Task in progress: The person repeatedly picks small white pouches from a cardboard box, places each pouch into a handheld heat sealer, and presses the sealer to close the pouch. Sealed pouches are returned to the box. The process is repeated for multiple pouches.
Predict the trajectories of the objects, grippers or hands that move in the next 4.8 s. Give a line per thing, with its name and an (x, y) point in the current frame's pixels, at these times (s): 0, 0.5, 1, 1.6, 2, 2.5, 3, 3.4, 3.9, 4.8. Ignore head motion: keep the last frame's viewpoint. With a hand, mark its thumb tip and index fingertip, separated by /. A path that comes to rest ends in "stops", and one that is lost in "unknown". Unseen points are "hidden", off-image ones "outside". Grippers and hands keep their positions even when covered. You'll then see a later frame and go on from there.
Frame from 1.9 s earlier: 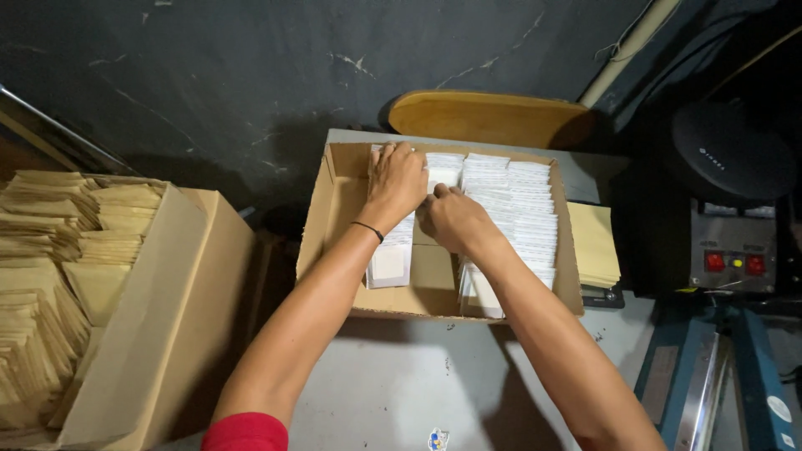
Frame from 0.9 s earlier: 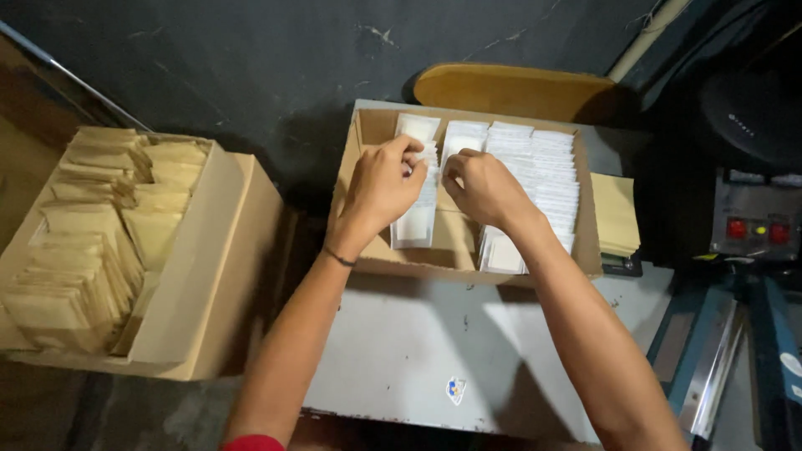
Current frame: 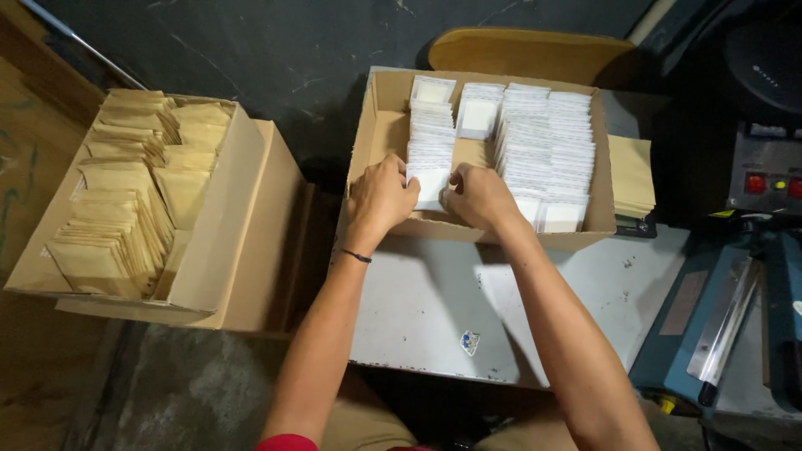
small white pouch: (429, 188) (429, 195) (435, 189) (506, 229) (533, 266) (566, 290) (582, 293) (586, 292) (622, 291) (686, 308)
left hand: (414, 180)/(404, 173) (414, 186)/(410, 185) (430, 182)/(434, 179) (513, 213)/(508, 203) (548, 284)/(538, 271) (571, 304)/(585, 302) (596, 290)/(591, 281) (611, 291)/(600, 288) (652, 290)/(646, 296) (714, 308)/(703, 315)
right hand: (451, 198)/(452, 189) (449, 200)/(449, 190) (448, 183)/(448, 173) (556, 226)/(552, 223) (589, 275)/(584, 277) (647, 301)/(602, 312) (640, 311)/(626, 318) (658, 318)/(640, 323) (686, 368)/(697, 373) (680, 380)/(762, 392)

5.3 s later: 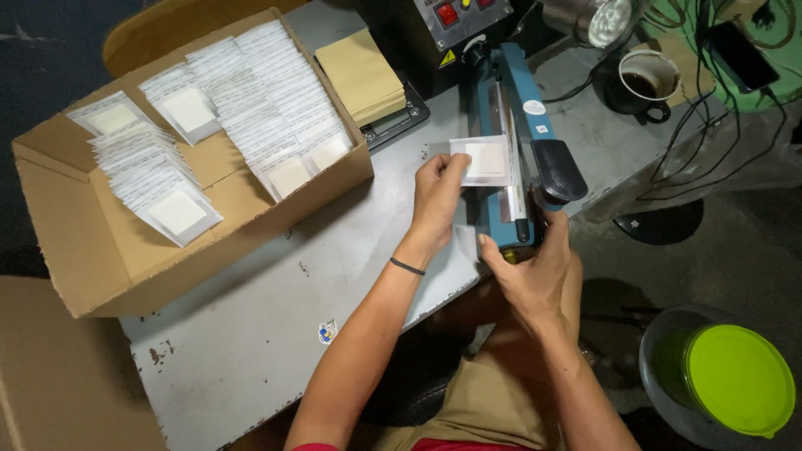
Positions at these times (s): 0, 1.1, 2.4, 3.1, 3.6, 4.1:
right hand: (479, 237)/(537, 201) (517, 226)/(553, 188) (503, 243)/(533, 214) stops

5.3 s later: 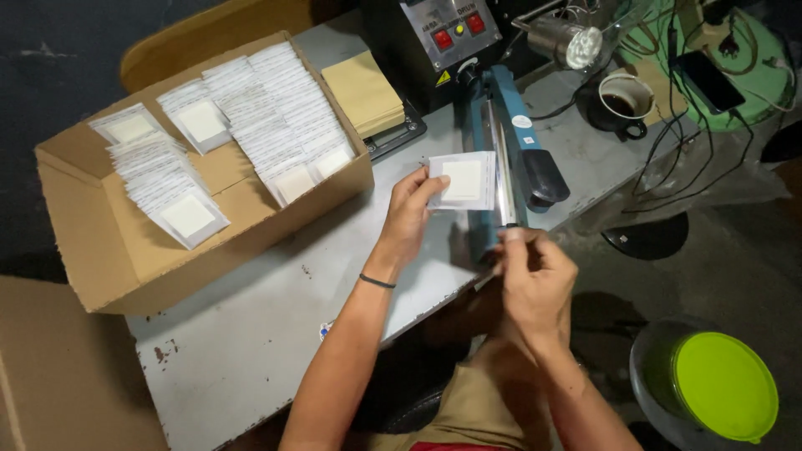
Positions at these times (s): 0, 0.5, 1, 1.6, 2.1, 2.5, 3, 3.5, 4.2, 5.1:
small white pouch: (462, 180) (415, 226) (401, 240) (424, 210) (471, 173) stops
left hand: (450, 176)/(452, 178) (418, 224)/(416, 209) (404, 203)/(405, 206) (419, 206)/(420, 201) (472, 163)/(468, 164) (473, 162)/(472, 162) (472, 164)/(471, 166) (470, 166)/(469, 168) (470, 164)/(471, 168) (448, 150)/(464, 167)
right hand: (510, 230)/(499, 243) (445, 211)/(442, 218) (424, 231)/(421, 239) (472, 226)/(468, 235) (485, 250)/(532, 214) (477, 240)/(527, 206) (494, 242)/(552, 199) (500, 231)/(534, 191) (490, 244)/(521, 216) (484, 247)/(521, 223)

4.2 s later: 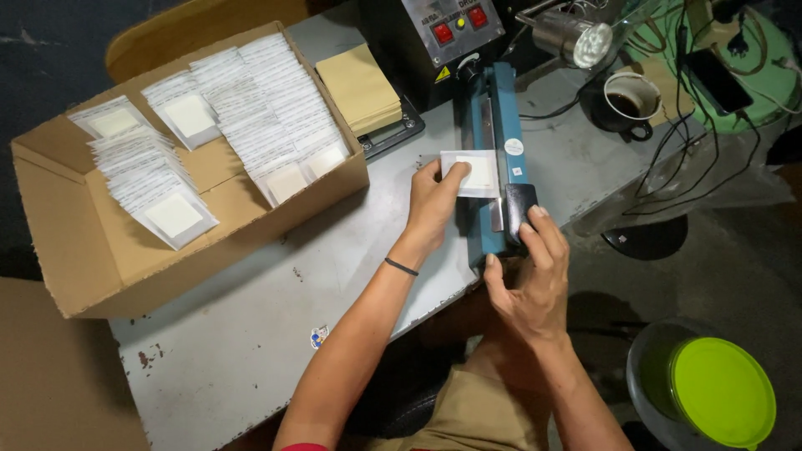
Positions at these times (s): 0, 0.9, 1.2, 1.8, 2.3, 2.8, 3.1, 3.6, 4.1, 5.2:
small white pouch: (471, 174) (476, 176) (478, 176) (478, 176) (476, 174) (435, 190) (390, 239) (350, 257) (346, 258) (165, 209)
left hand: (470, 167)/(471, 170) (447, 153)/(463, 170) (445, 152)/(465, 172) (463, 164)/(467, 180) (464, 171)/(455, 187) (414, 192)/(407, 212) (382, 234)/(378, 226) (342, 232)/(346, 237) (325, 234)/(337, 238) (166, 225)/(164, 212)
right hand: (490, 252)/(522, 224) (483, 255)/(523, 231) (484, 254)/(525, 232) (488, 252)/(526, 230) (512, 239)/(595, 199) (445, 243)/(464, 224) (415, 216)/(410, 225) (368, 230)/(366, 231) (376, 223)/(373, 232) (206, 201)/(196, 186)

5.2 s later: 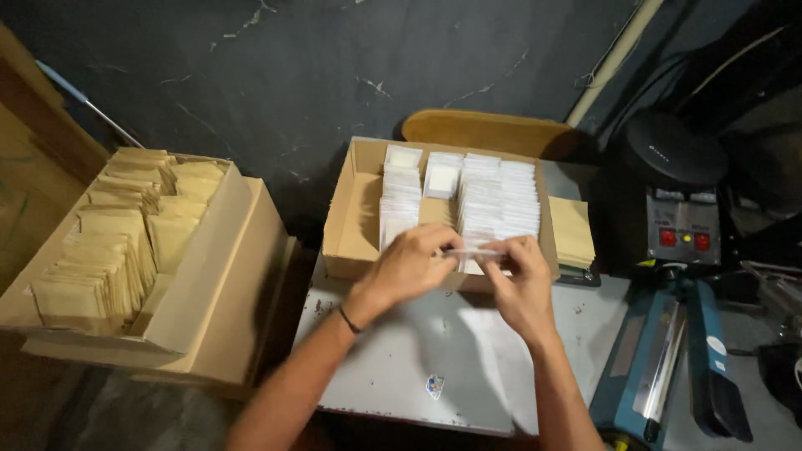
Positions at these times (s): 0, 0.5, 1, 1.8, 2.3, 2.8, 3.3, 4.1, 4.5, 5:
small white pouch: (471, 253) (447, 187) stops
left hand: (452, 258)/(460, 251) (435, 179)/(435, 176) (436, 174)/(435, 173) (434, 162)/(428, 153) (433, 164)/(429, 156) (433, 144)/(428, 143) (389, 182)/(388, 176) (382, 224)/(375, 221) (379, 225)/(377, 222) (400, 209)/(401, 208)
right hand: (481, 259)/(485, 248) (451, 217)/(450, 205) (435, 215)/(432, 207) (437, 217)/(434, 200) (433, 220)/(433, 201) (429, 204)/(432, 193) (415, 207)/(416, 206) (416, 233)/(420, 227) (417, 234)/(419, 229) (416, 220)/(418, 211)

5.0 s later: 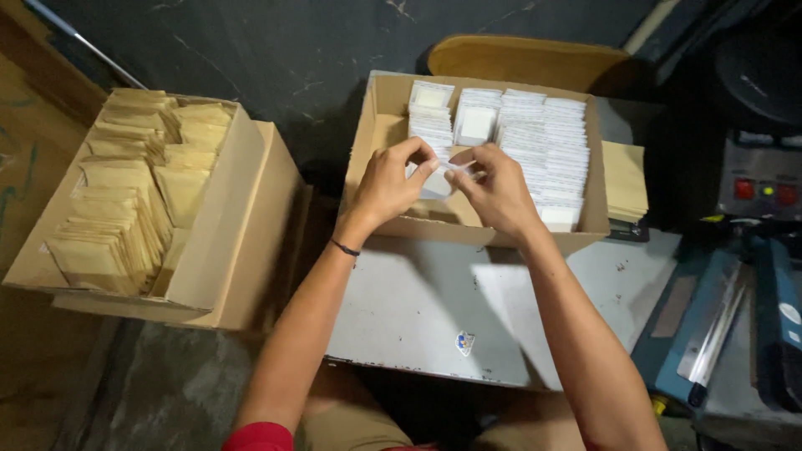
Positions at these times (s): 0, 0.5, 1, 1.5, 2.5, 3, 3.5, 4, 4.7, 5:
small white pouch: (437, 178) (522, 232) (564, 284) (636, 296) (676, 317) stops
blue heat sealer: (722, 323) (722, 323) (722, 323) (722, 323) (716, 329) (715, 328) (721, 328) (738, 333) (721, 325) (720, 325)
left hand: (433, 163)/(434, 161) (531, 249)/(522, 229) (573, 283)/(567, 288) (662, 295)/(653, 303) (700, 313)/(686, 319) stops
right hand: (450, 176)/(453, 165) (562, 227)/(559, 235) (633, 316)/(620, 326) (689, 375)/(691, 390) (672, 383)/(754, 389) (673, 384)/(753, 392) (694, 399)/(793, 402) (746, 401)/outside (703, 401)/(769, 403) (701, 400)/(772, 404)

